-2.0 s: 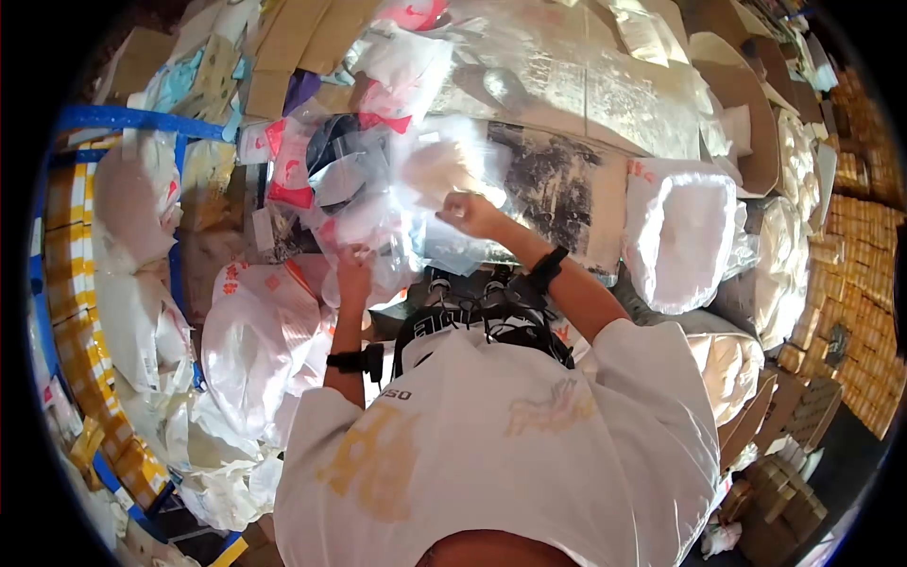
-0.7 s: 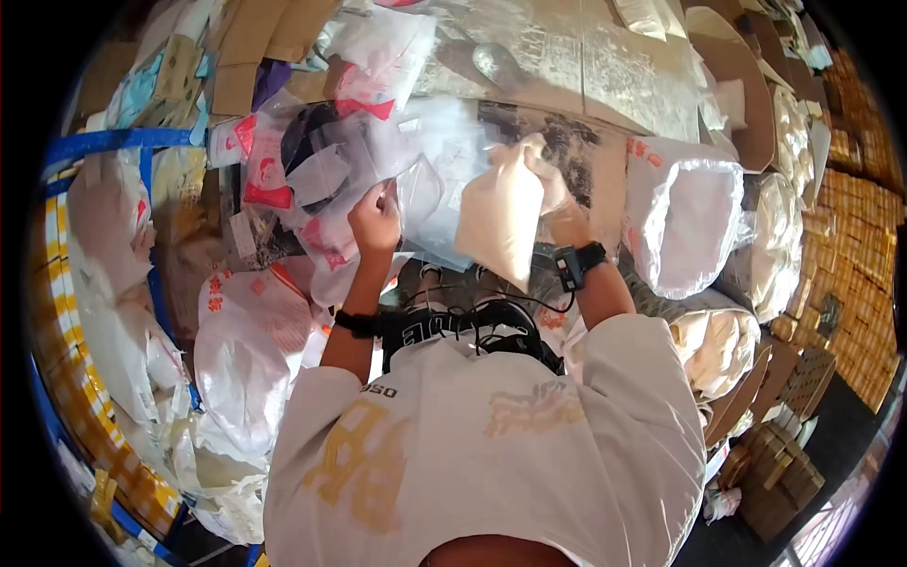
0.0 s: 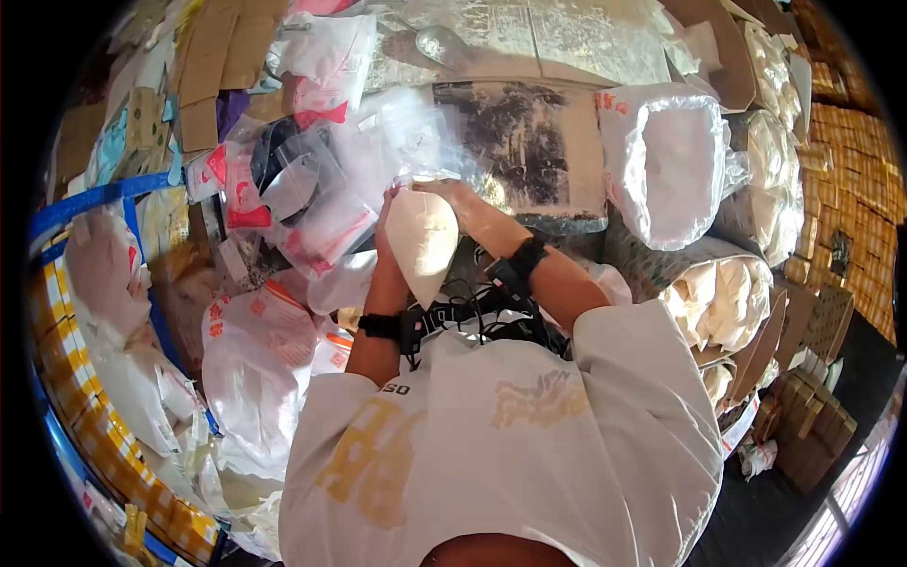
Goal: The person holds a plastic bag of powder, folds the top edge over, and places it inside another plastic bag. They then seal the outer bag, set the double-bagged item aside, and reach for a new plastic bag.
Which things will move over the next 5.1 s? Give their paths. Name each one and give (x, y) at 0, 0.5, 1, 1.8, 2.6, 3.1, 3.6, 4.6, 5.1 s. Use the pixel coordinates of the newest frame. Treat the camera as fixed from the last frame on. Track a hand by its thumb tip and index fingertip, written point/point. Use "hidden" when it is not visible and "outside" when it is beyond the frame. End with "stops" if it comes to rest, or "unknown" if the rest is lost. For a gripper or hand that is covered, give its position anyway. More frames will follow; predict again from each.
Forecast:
plastic bag of beige powder: (422, 241) (428, 245) (428, 243) (412, 238) (430, 221) (408, 230) (425, 205) (411, 161) (413, 184)
clear zip-top plastic bag: (408, 184) (418, 189) hidden hidden (435, 172) hidden hidden (418, 216) (414, 208)
left hand: (392, 189)/(413, 185) (396, 195)/(411, 182) (409, 202)/(427, 189) (435, 227)/(435, 209) (418, 205)/(430, 197) (416, 198)/(420, 200) (404, 192)/(418, 185) (392, 181)/(397, 176) (402, 201)/(402, 183)
right hand: (418, 183)/(407, 185) (416, 201)/(428, 187) (434, 190)/(424, 195) (430, 196)/(415, 192) (443, 177)/(429, 181) (422, 188)/(418, 191) (430, 170)/(440, 180) (415, 176)/(413, 166) (441, 149)/(409, 167)

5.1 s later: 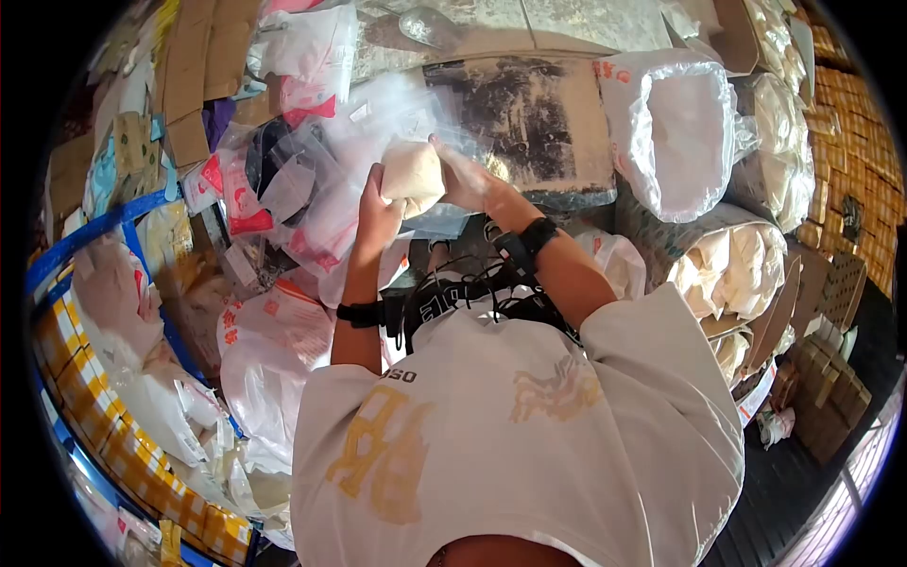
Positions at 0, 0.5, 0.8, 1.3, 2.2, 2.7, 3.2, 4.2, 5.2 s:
plastic bag of beige powder: (411, 174) (414, 173) (399, 180) (414, 164) (402, 147) (415, 151) (401, 147) (396, 145) (379, 142)
clear zip-top plastic bag: (414, 198) (414, 180) (402, 186) (414, 168) (402, 147) (415, 148) (400, 144) (396, 145) (379, 142)
left hand: (401, 192)/(399, 174) (402, 186)/(392, 175) (385, 181)/(380, 188) (414, 176)/(400, 176) (378, 166)/(383, 169) (392, 165)/(380, 178) (389, 157)/(387, 157) (391, 167)/(391, 147) (356, 175)/(362, 164)
right hand: (436, 136)/(405, 157) (421, 154)/(421, 149) (416, 165)/(416, 165) (436, 156)/(435, 151) (417, 156)/(424, 143) (427, 156)/(441, 148) (416, 137)/(422, 130) (426, 138)/(412, 132) (415, 131)/(410, 127)

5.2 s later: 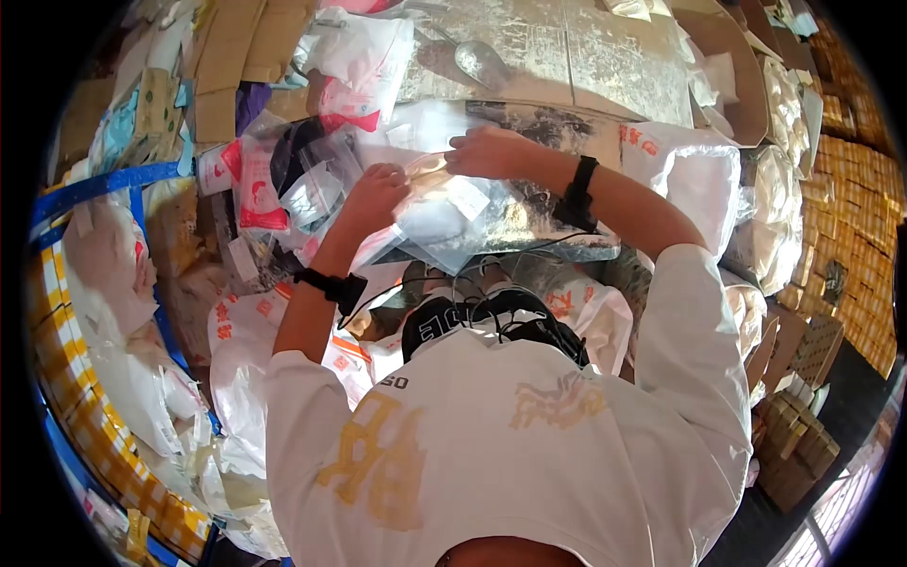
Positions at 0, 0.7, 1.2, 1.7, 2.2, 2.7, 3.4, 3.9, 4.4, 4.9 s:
plastic bag of beige powder: (427, 173) (443, 169) (443, 175) (441, 175) (451, 178) (447, 177) (449, 179) (450, 178) (448, 177) (442, 179)
clear zip-top plastic bag: (427, 173) (443, 169) (443, 169) (441, 169) (451, 171) (448, 171) (450, 173) (451, 172) (449, 171) (443, 173)
left hand: (397, 200)/(405, 191) (422, 193)/(427, 177) (429, 175)/(423, 170) (425, 160)/(425, 168) (449, 158)/(444, 151) (442, 148)/(440, 156) (443, 152)/(440, 154) stops
right hand: (463, 170)/(459, 165) (474, 173)/(469, 168) (466, 164)/(466, 156) (458, 146)/(458, 144) (455, 142)/(456, 145) (460, 154)/(457, 148) (462, 145)/(458, 150) (457, 144)/(454, 153) (457, 141)/(454, 152) (451, 137)/(451, 149)

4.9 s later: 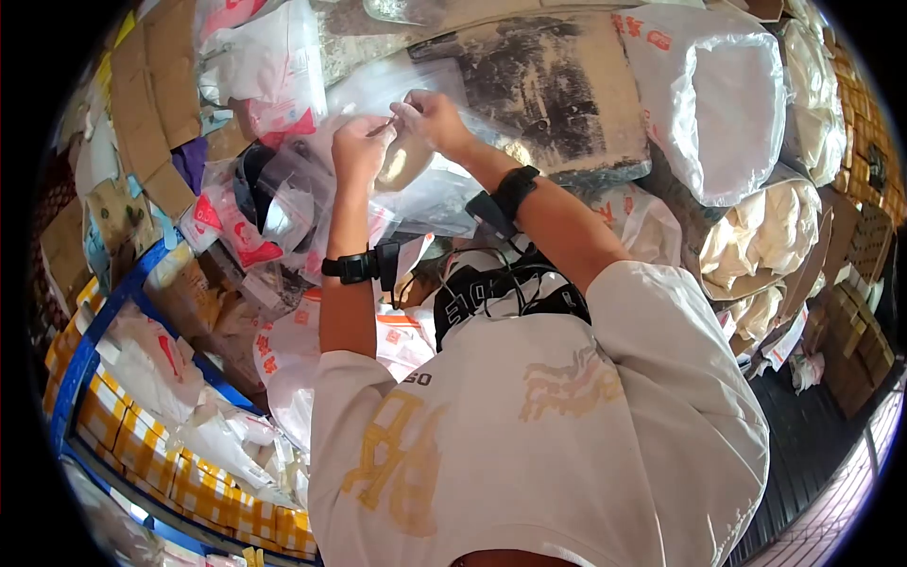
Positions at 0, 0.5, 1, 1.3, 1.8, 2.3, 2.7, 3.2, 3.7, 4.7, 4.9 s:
plastic bag of beige powder: (404, 157) (400, 156) (403, 156) (400, 157) (396, 157) (395, 158) (394, 159) (398, 157) (392, 159) (331, 223) (364, 238)
clear zip-top plastic bag: (402, 150) (400, 149) (400, 150) (397, 152) (394, 152) (393, 152) (391, 153) (393, 154) (382, 161) (328, 212) (345, 213)
left hand: (391, 125)/(389, 120) (388, 122)/(390, 124) (379, 131)/(375, 126) (383, 134)/(374, 137) (380, 125)/(374, 137) (375, 137)/(370, 142) (371, 147)/(369, 143) (377, 138)/(372, 136) (351, 194)/(352, 196) (379, 196)/(348, 144) (421, 231)/(397, 166)
right hand: (393, 108)/(400, 119) (392, 108)/(396, 117) (393, 111)/(391, 124) (387, 111)/(389, 122) (385, 116)/(392, 118) (383, 124)/(387, 128) (379, 124)/(387, 123) (380, 119)/(387, 122) (381, 117)/(389, 128) (292, 231)/(291, 229) (309, 331)/(284, 284)

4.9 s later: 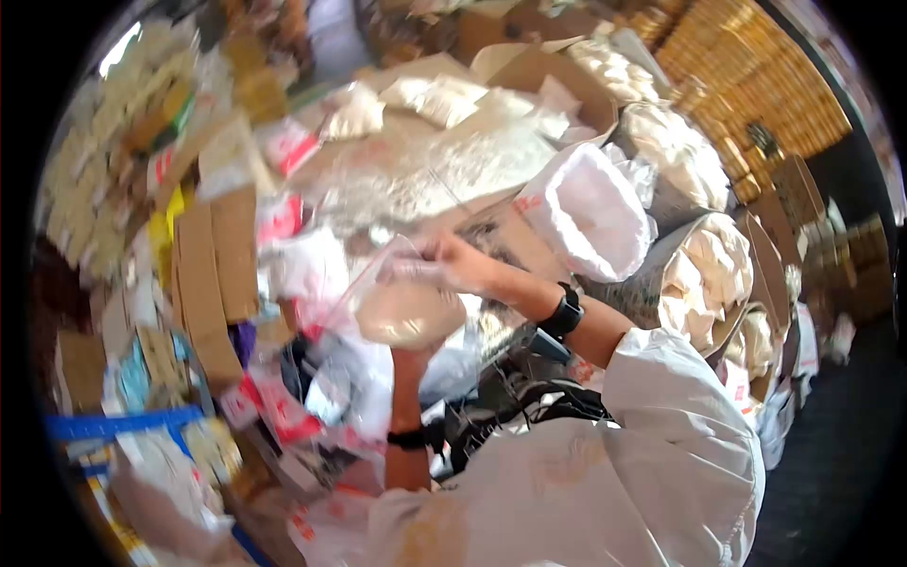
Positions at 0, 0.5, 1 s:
plastic bag of beige powder: (410, 312) (575, 288) (680, 150)
clear zip-top plastic bag: (400, 298) (575, 279) (679, 148)
left hand: (436, 334)/(416, 305) (563, 310)/(542, 291) (549, 316)/(543, 312)
right hand: (401, 289)/(389, 282) (591, 296)/(573, 274) (692, 153)/(686, 147)

